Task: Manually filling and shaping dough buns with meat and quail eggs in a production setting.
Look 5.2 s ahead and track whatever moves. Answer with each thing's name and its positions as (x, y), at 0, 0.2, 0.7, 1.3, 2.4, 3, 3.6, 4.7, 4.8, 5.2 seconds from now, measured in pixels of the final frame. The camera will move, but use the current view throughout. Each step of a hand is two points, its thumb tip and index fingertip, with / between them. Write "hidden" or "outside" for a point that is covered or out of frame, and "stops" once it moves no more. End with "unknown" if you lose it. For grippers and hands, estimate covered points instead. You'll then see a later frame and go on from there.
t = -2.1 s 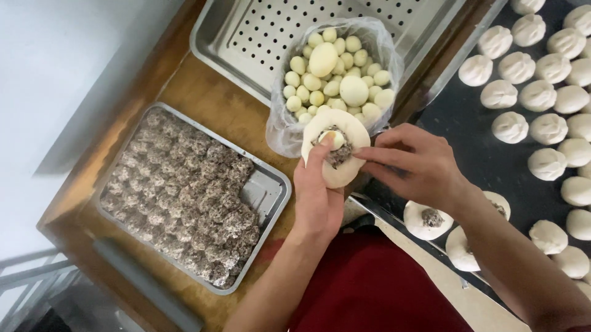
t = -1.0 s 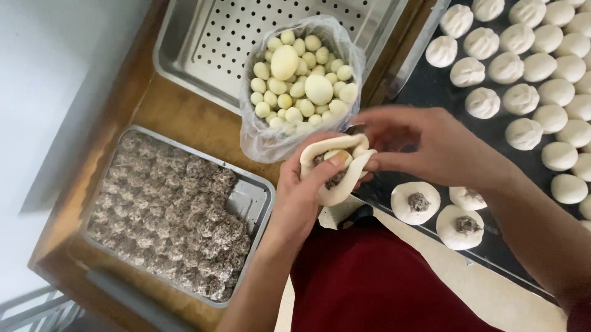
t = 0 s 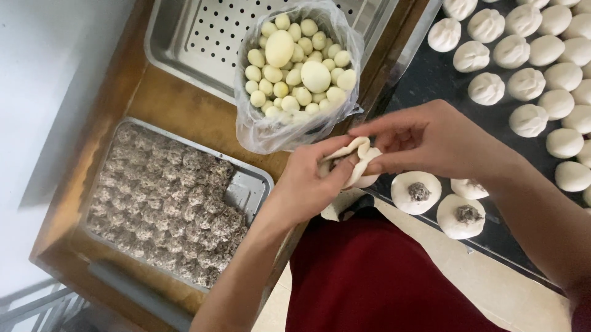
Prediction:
filled dough bun: (353, 161) (342, 143) (356, 155) (341, 159) (387, 162) (434, 74) (426, 74) stops
filled dough bun: (416, 192) (416, 192) (416, 192) (416, 192) (416, 192) (416, 192) (433, 202) (279, 161) (280, 159) (312, 149)
peeled quail egg: hidden hidden hidden hidden hidden hidden hidden hidden (279, 99) (317, 148)
left hand: (355, 159)/(363, 138) (337, 144)/(337, 118) (334, 147)/(365, 127) (344, 156)/(357, 123) (359, 116)/(394, 109) (417, 177)/(412, 174) (427, 216)/(428, 191) (265, 156)/(279, 147) (269, 153)/(281, 144) (304, 149)/(312, 136)
right hand: (373, 169)/(353, 126) (377, 155)/(372, 141) (382, 158)/(375, 144) (362, 169)/(356, 156) (419, 163)/(419, 155) (454, 71)/(456, 68) (448, 106)/(445, 90) (286, 100)/(278, 80) (283, 107)/(275, 93) (320, 161)/(320, 134)

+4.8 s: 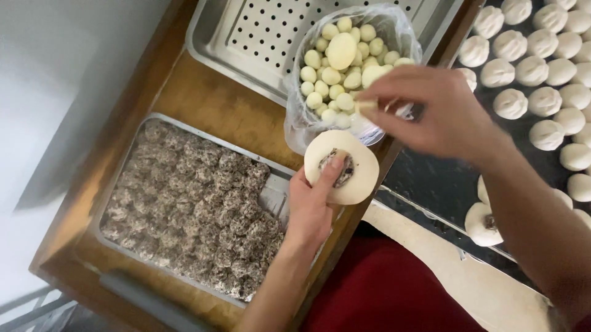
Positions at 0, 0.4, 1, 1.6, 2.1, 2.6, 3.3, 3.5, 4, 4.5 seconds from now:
filled dough bun: (341, 167) (375, 161) (455, 162) (465, 190) (473, 197) (483, 187) (490, 196) (497, 195) (494, 203) (455, 187)
peeled quail egg: (367, 107) (402, 162) (494, 161) (514, 190) hidden hidden hidden hidden hidden hidden
left hand: (334, 161)/(341, 152) (386, 161)/(386, 148) (497, 159)/(489, 144) (528, 191)/(517, 177) (533, 196)/(527, 188) (528, 191)/(529, 173) (550, 194)/(560, 181) (553, 179)/(569, 181) (553, 202)/(553, 182) (486, 152)/(513, 174)
right hand: (370, 115)/(361, 100) (408, 177)/(418, 150) (518, 208)/(531, 180) (552, 209)/(557, 195) (550, 212)/(557, 185) (561, 215)/(563, 199) (552, 221)/(554, 182) (577, 209)/(575, 196) (578, 222)/(577, 209) (553, 238)/(578, 172)

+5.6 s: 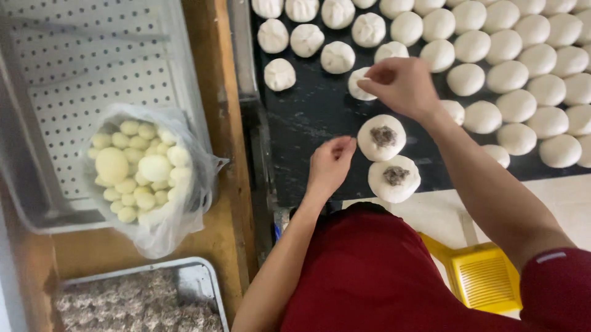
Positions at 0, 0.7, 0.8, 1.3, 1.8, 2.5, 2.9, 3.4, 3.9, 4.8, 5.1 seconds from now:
filled dough bun: (363, 84) (351, 86) stops
filled dough bun: (381, 137) (387, 143) (386, 141) (288, 174) (209, 261) (195, 226) (213, 199) (221, 189) (237, 203) (259, 195) (261, 189)
peeled quail egg: hidden hidden hidden hidden (108, 238) (190, 230) (202, 200) (208, 192) (232, 205) hidden hidden
left hand: (354, 141)/(349, 138) (389, 159)/(375, 135) (390, 156)/(377, 133) (240, 151)/(280, 134) (165, 274)/(180, 247) (175, 237)/(180, 212) (179, 209)/(196, 181) (190, 199)/(204, 176) (232, 205)/(226, 179) (253, 195)/(256, 176) (248, 191)/(246, 162)
right hand: (362, 83)/(370, 77) (397, 134)/(390, 124) (397, 134)/(387, 117) (298, 135)/(286, 122) (113, 240)/(98, 239) (198, 245)/(167, 231) (251, 205)/(229, 204) (257, 197)/(235, 189) (263, 199)/(240, 172) (274, 198)/(264, 189) (282, 190)/(273, 177)

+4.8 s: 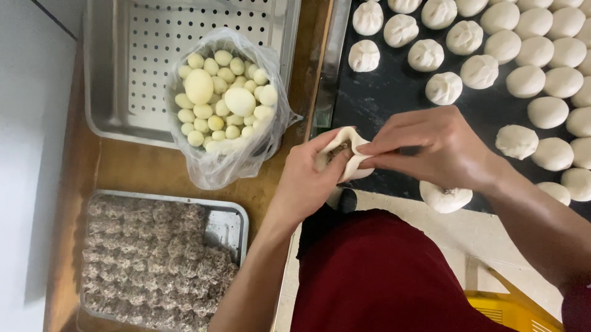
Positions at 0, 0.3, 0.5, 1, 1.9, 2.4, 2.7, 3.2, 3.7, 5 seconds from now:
filled dough bun: (345, 155) (347, 150) (350, 146) (359, 148) (349, 170) (341, 159) (352, 164) (397, 86) (394, 74) (394, 74)
filled dough bun: (446, 195) (446, 195) (446, 195) (446, 195) (446, 195) (446, 195) (446, 195) (446, 195) (458, 191) (258, 183)
left hand: (347, 151)/(350, 135) (347, 144)/(347, 118) (341, 143)/(354, 126) (337, 150)/(357, 121) (306, 139)/(361, 142) (350, 144)/(351, 135) (310, 130)/(354, 128) (405, 176)/(400, 172) (451, 175)/(441, 167) (257, 192)/(251, 171)
right hand: (372, 158)/(366, 147) (377, 155)/(370, 140) (377, 160)/(370, 149) (385, 150)/(380, 142) (375, 186)/(362, 172) (363, 178)/(360, 157) (373, 171)/(368, 163) (404, 79)/(411, 73) (466, 155)/(453, 148) (245, 138)/(233, 127)

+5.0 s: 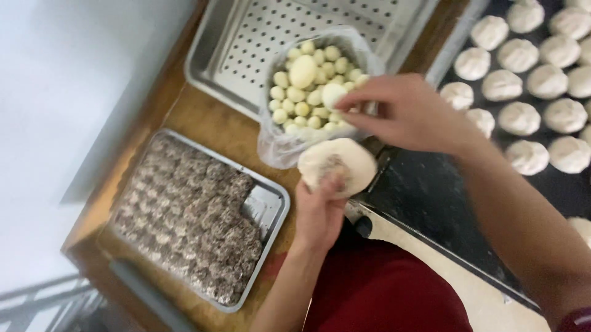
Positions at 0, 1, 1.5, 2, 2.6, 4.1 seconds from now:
filled dough bun: (337, 169) (282, 160) (431, 125) outside outside outside
peeled quail egg: hidden (323, 158) (366, 143) (403, 157) hidden hidden
left hand: (334, 176)/(331, 156) (326, 160)/(325, 146) (362, 145)/(367, 132) (412, 156)/(409, 139) (431, 167)/(435, 152) (406, 138)/(445, 143)
right hand: (348, 123)/(339, 110) (336, 170)/(327, 147) (411, 172)/(404, 155) (449, 175)/(448, 158) (452, 185)/(443, 146) (479, 168)/(479, 153)

